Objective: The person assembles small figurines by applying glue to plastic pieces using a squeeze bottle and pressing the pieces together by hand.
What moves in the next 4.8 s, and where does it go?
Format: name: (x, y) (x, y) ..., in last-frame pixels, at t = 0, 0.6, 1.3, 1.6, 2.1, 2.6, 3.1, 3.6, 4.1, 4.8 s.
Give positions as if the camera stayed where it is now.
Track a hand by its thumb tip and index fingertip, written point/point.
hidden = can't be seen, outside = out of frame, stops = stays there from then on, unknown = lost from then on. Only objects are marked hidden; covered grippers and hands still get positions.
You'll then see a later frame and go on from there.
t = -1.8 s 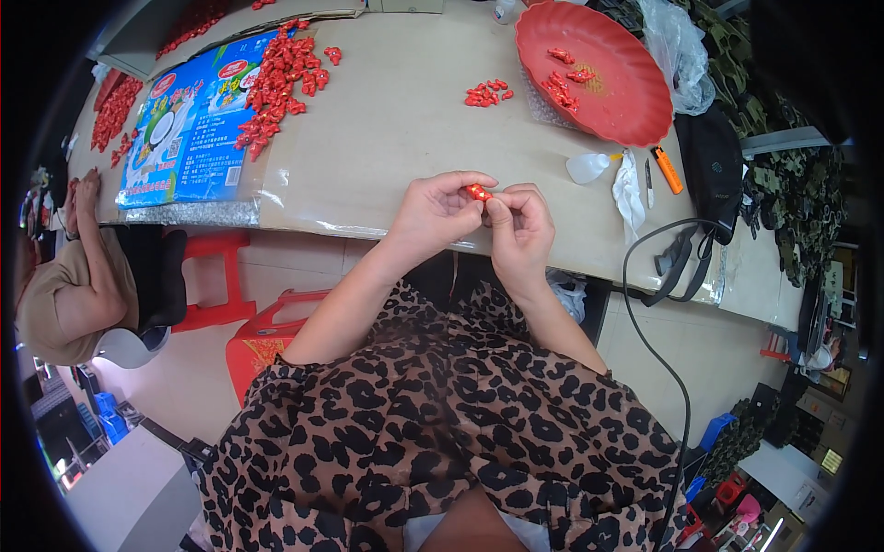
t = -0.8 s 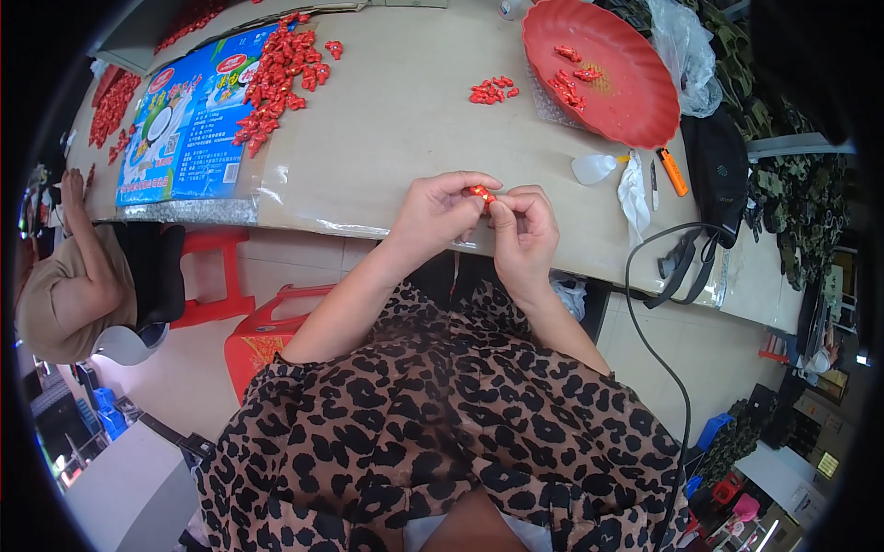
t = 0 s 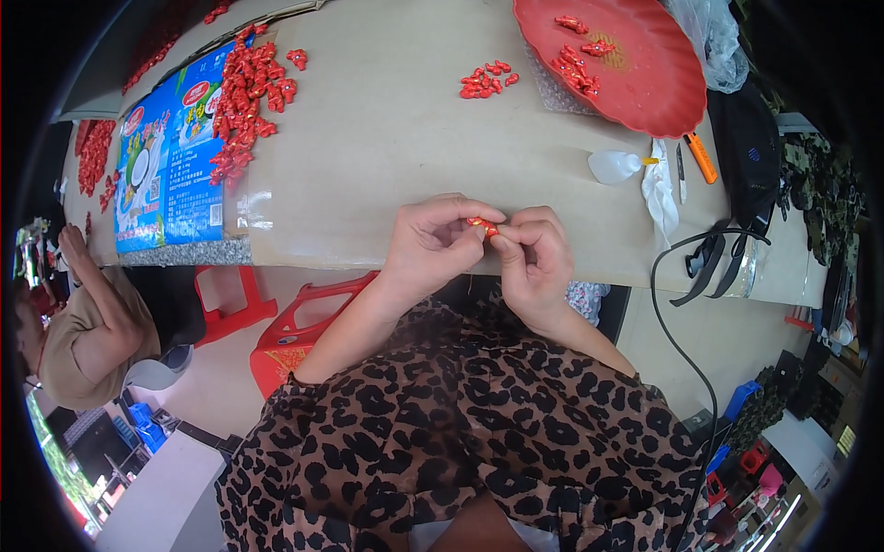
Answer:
small red and gold plastic figurine: (483, 225) (482, 224) (481, 203) (480, 200) (483, 198) (483, 193) (498, 201) (496, 205) (490, 201) (488, 201)
left hand: (484, 233)/(502, 220) (480, 227)/(502, 217) (482, 213)/(499, 199) (483, 209)/(499, 195) (488, 212)/(502, 190) (490, 208)/(505, 188) (485, 181)/(503, 190) (483, 184)/(502, 193) (480, 195)/(499, 186) (477, 198)/(496, 177)
right hand: (497, 235)/(506, 236) (497, 234)/(506, 235) (500, 213)/(503, 217) (498, 211)/(504, 216) (500, 208)/(504, 211) (502, 205)/(506, 208) (516, 209)/(512, 207) (512, 216)/(513, 214) stops

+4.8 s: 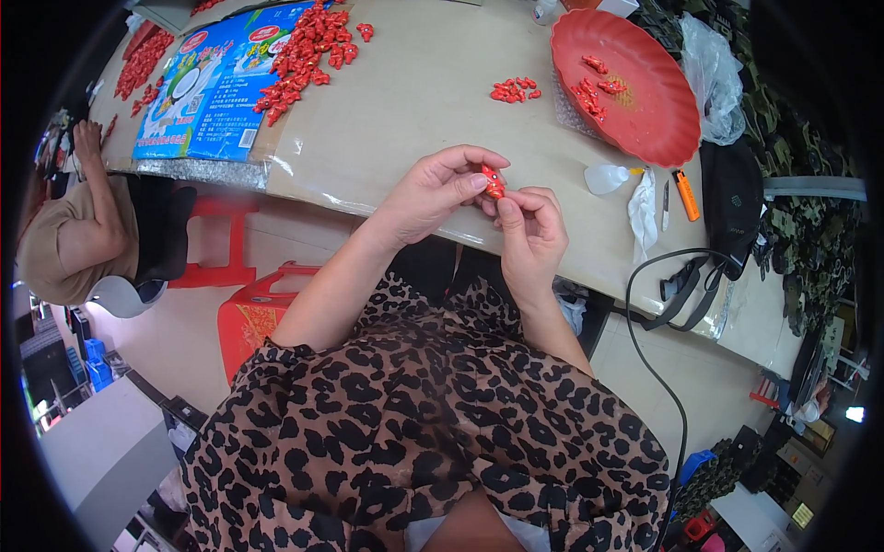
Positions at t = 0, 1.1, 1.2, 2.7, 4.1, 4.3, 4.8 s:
left hand: (485, 177)/(504, 166) (494, 196)/(508, 178) (494, 197)/(509, 179) unknown

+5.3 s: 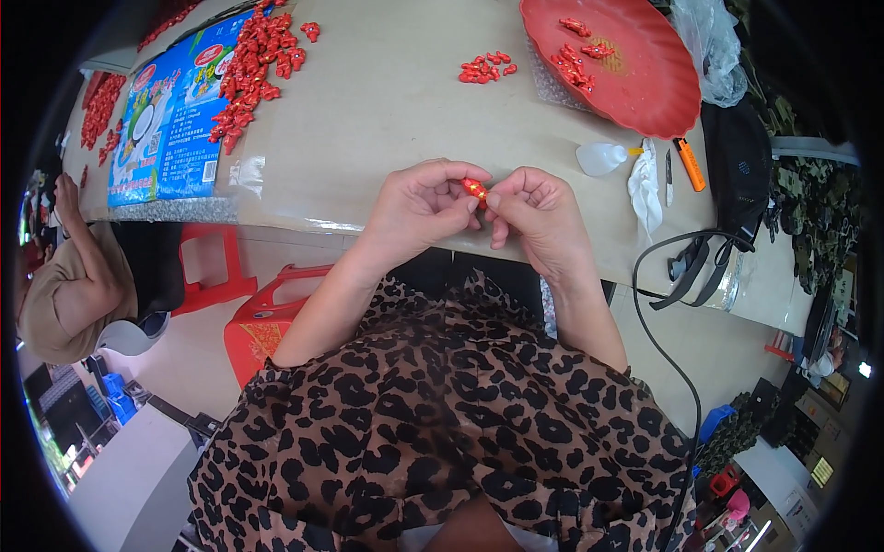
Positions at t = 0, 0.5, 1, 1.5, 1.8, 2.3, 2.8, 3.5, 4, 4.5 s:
left hand: (476, 204)/(488, 182) (475, 201)/(489, 180) (473, 203)/(483, 184) (473, 206)/(485, 187) (473, 206)/(485, 186) (474, 196)/(487, 174) (476, 186)/(490, 166) stops

